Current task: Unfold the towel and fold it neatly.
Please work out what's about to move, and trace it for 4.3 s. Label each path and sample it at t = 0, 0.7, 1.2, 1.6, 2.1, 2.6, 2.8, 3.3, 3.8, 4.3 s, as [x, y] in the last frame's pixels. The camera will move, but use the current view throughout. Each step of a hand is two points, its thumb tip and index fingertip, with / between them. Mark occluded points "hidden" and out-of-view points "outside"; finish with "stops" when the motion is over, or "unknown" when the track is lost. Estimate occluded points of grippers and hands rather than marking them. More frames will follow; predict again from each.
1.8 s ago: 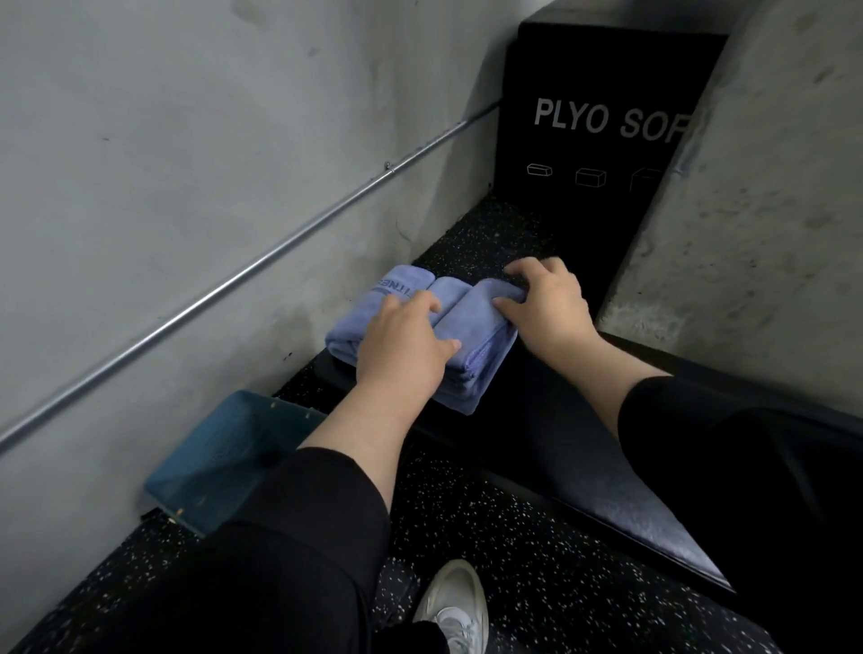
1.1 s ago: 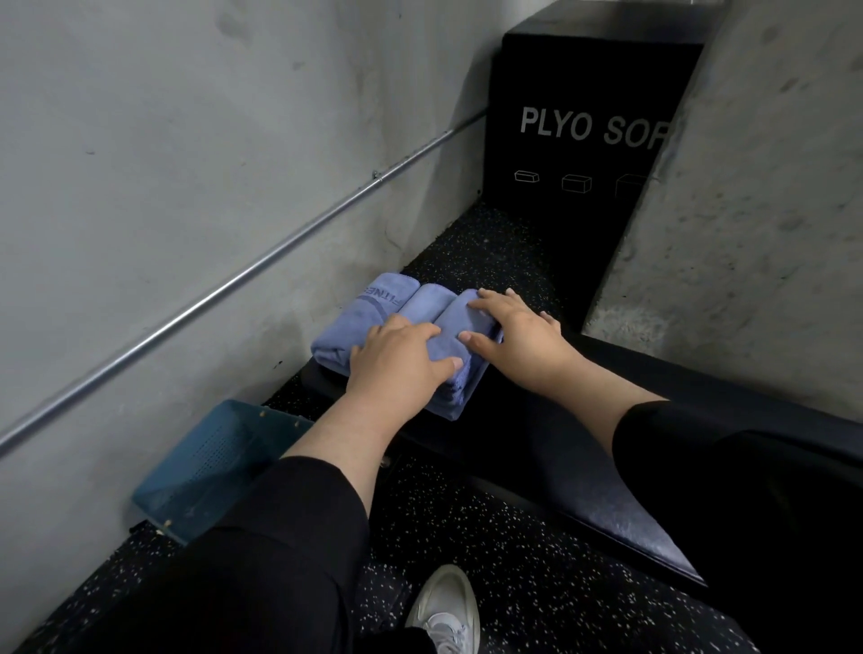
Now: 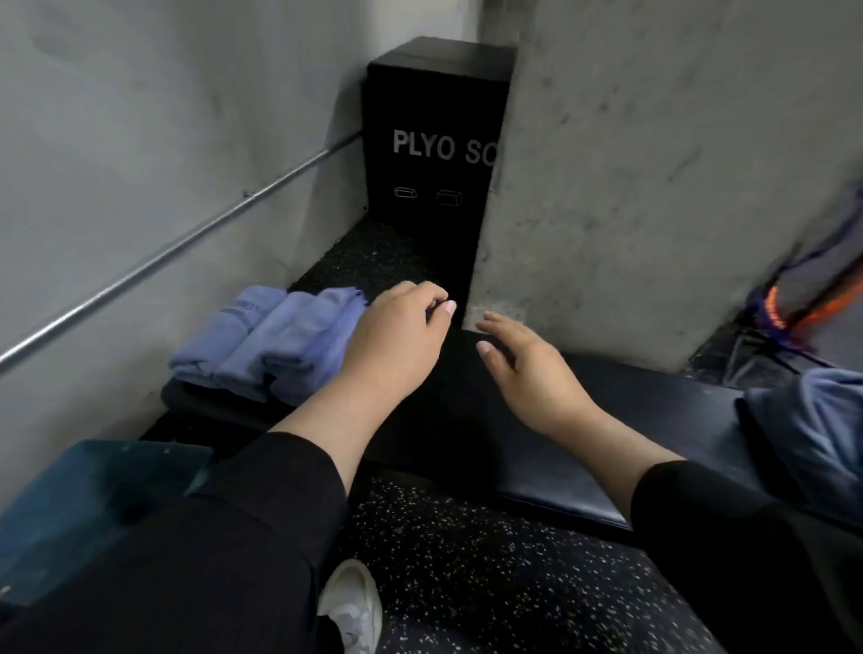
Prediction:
blue Yoga Fitness towel: hidden outside outside outside [801, 455] [746, 461] [744, 458] [693, 462] [657, 452] [651, 455]
left hand: [446, 300]/[444, 298] [720, 397]/[703, 397] [733, 404]/[716, 403] [752, 402]/[740, 378] [662, 326]/[662, 352] [701, 450]/[664, 429] [642, 410]/[625, 417] [538, 390]/[567, 399] [522, 395]/[515, 394] [523, 398]/[515, 396]
right hand: [480, 344]/[476, 322] outside outside outside [753, 347]/[738, 351] [711, 361]/[694, 366] [721, 353]/[700, 353] [645, 393]/[635, 386] [629, 400]/[614, 386] [618, 406]/[613, 411]

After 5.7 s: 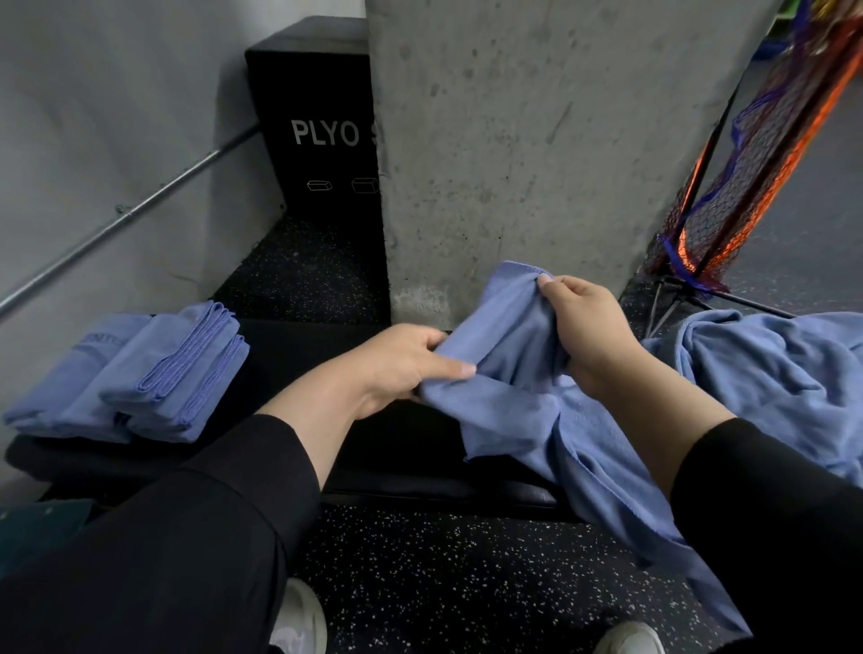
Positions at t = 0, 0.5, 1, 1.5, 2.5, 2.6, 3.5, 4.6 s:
blue Yoga Fitness towel: [546, 418] [488, 421] [475, 430] [484, 430] [485, 432] [487, 433] [478, 429] [478, 431]
left hand: [472, 372]/[468, 365] [389, 308]/[385, 328] [352, 310]/[341, 338] [416, 331]/[412, 315] [406, 359]/[385, 363] [411, 387]/[380, 388] [388, 397]/[364, 396] [428, 435]/[436, 390]
right hand: [542, 274]/[542, 305] [588, 278]/[577, 308] [572, 303]/[576, 329] [529, 342]/[541, 303] [558, 358]/[569, 340] [565, 367]/[582, 364] [562, 379]/[573, 368] [538, 385]/[542, 356]

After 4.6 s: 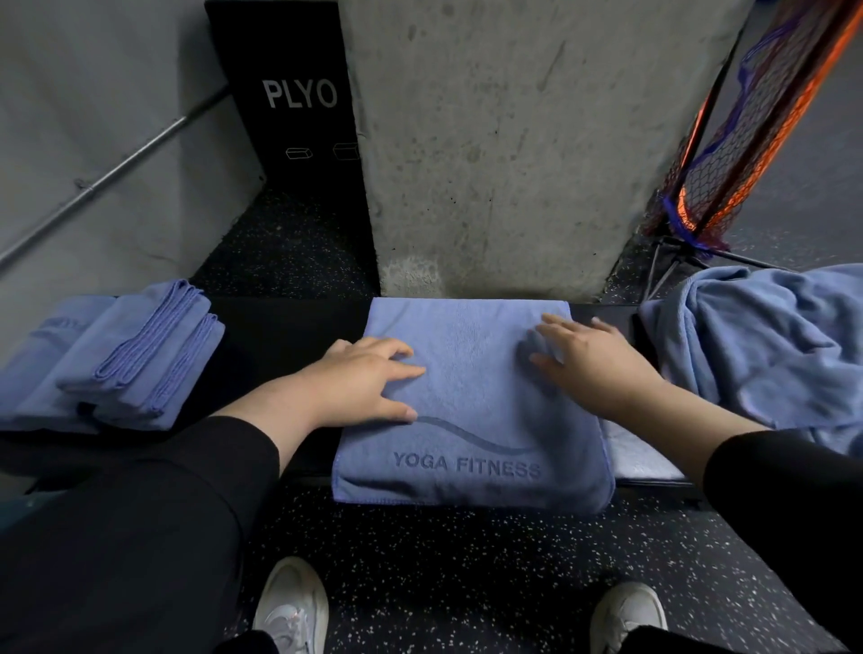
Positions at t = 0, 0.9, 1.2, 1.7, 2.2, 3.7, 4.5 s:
blue Yoga Fitness towel: [471, 405] [468, 387] [472, 388] [468, 357] [471, 347] [478, 390] [483, 378]
left hand: [417, 412]/[425, 364] [413, 426]/[417, 392] [413, 472]/[420, 410] [404, 384]/[387, 407] [362, 335]/[368, 347] [388, 327]/[372, 354] [381, 271]/[372, 306]
right hand: [533, 354]/[537, 323] [518, 443]/[537, 431] [562, 475]/[562, 455] [564, 379]/[559, 379] [586, 358]/[597, 380] [560, 335]/[589, 366] [579, 281]/[578, 315]

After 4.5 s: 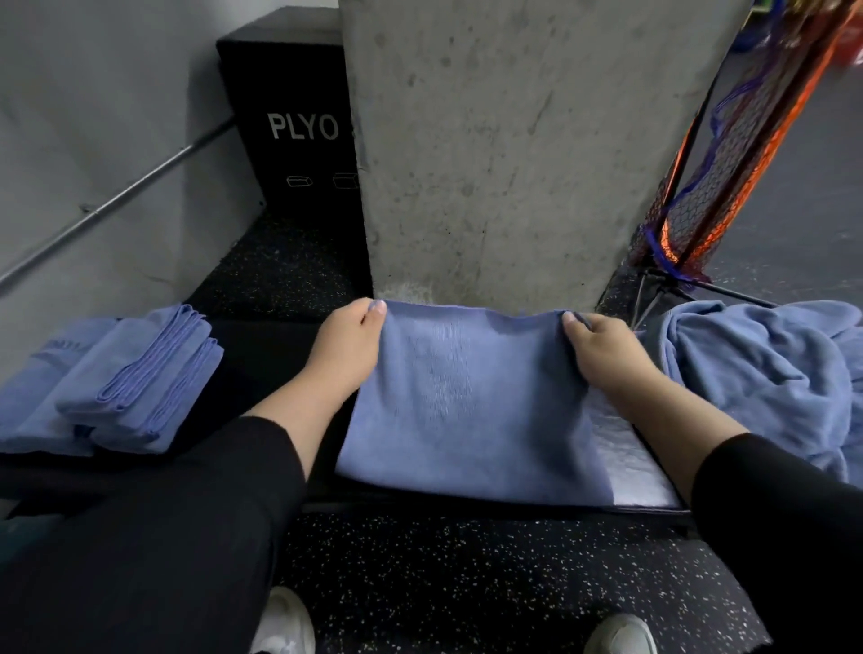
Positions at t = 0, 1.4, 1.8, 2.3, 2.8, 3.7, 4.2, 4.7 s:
blue Yoga Fitness towel: [475, 405] [465, 418] [453, 455] [459, 440] [455, 440] [453, 391] [501, 367] [503, 408]
left hand: [378, 301]/[368, 334] [394, 337]/[382, 365] [379, 378]/[367, 403] [364, 332]/[353, 362] [366, 338]/[366, 332] [309, 281]/[320, 292] [210, 165]/[242, 184] [261, 180]/[215, 204]
right hand: [566, 313]/[565, 346] [536, 343]/[552, 373] [531, 397]/[555, 426] [556, 342]/[562, 371] [541, 368]/[553, 364] [596, 302]/[619, 315] [804, 144]/outside [781, 111]/[798, 151]

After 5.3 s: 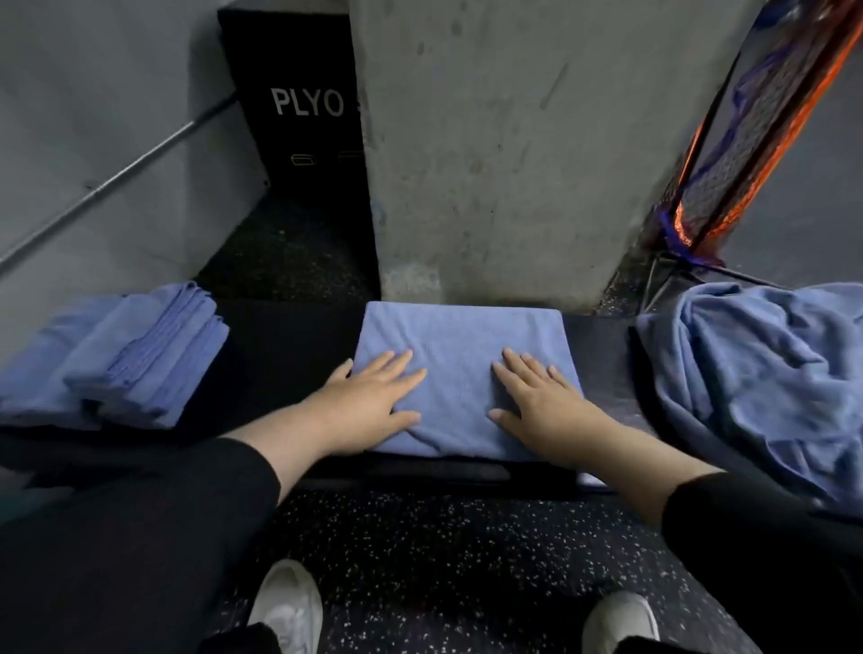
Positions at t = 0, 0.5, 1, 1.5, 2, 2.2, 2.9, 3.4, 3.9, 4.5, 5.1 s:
blue Yoga Fitness towel: [465, 380] [460, 381] [465, 383] [463, 384] [465, 370] [465, 367] [471, 425] [464, 394] stops
left hand: [418, 412]/[422, 367] [383, 376]/[363, 347] [351, 411]/[331, 432] [407, 459]/[398, 430] [367, 399]/[374, 406] [361, 407]/[364, 420] [345, 395]/[345, 416] [354, 329]/[351, 349] [371, 322]/[369, 303] [427, 377]/[424, 344] [425, 378]/[422, 345]
right hand: [491, 410]/[498, 364] [511, 413]/[512, 378] [532, 455]/[545, 444] [560, 446]/[563, 445] [571, 441]/[560, 423] [573, 426]/[566, 421] [576, 387]/[594, 415] [558, 336]/[565, 351] [583, 329]/[582, 343] [554, 351]/[562, 358] [565, 342]/[554, 342]

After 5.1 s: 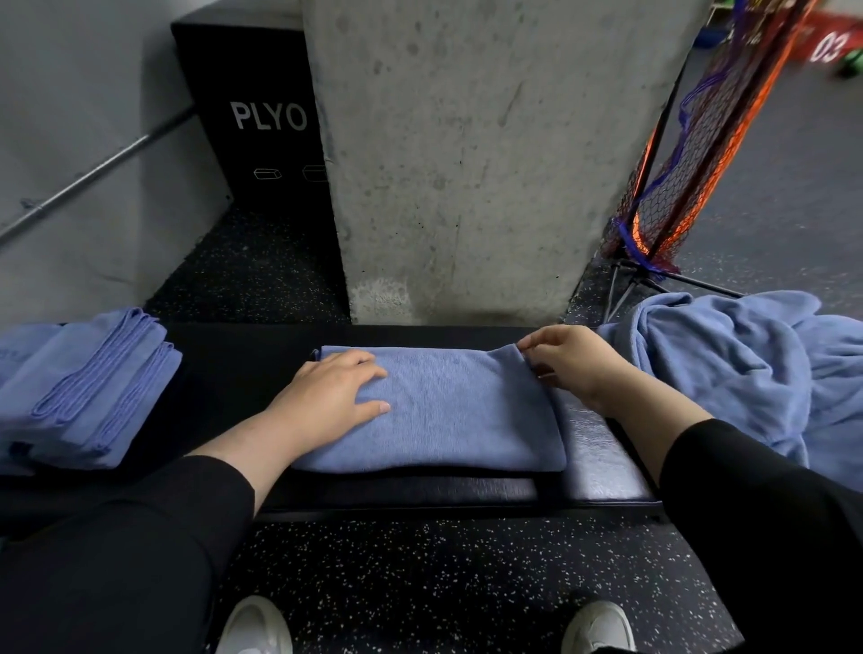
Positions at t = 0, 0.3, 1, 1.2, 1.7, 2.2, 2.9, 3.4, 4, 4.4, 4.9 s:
blue Yoga Fitness towel: [431, 409] [431, 408] [432, 408] [432, 409] [431, 409] [434, 408] [415, 407] [412, 405] [412, 400] [412, 403] [419, 377]
left hand: [391, 398]/[387, 364] [391, 398]/[386, 365] [393, 397]/[388, 366] [392, 397]/[388, 366] [391, 396]/[388, 365] [389, 398]/[387, 366] [338, 373]/[341, 356] [344, 410]/[336, 364] [357, 457]/[372, 418] [373, 473]/[383, 445] [374, 437]/[382, 425]
right hand: [529, 356]/[519, 356] [522, 378]/[518, 363] [537, 346]/[532, 355] [544, 350]/[544, 357] [535, 363]/[527, 361] [560, 339]/[551, 351] [453, 379]/[469, 378] [433, 361]/[423, 338] [400, 414]/[404, 373] [441, 516]/[433, 471] [461, 424]/[471, 432]

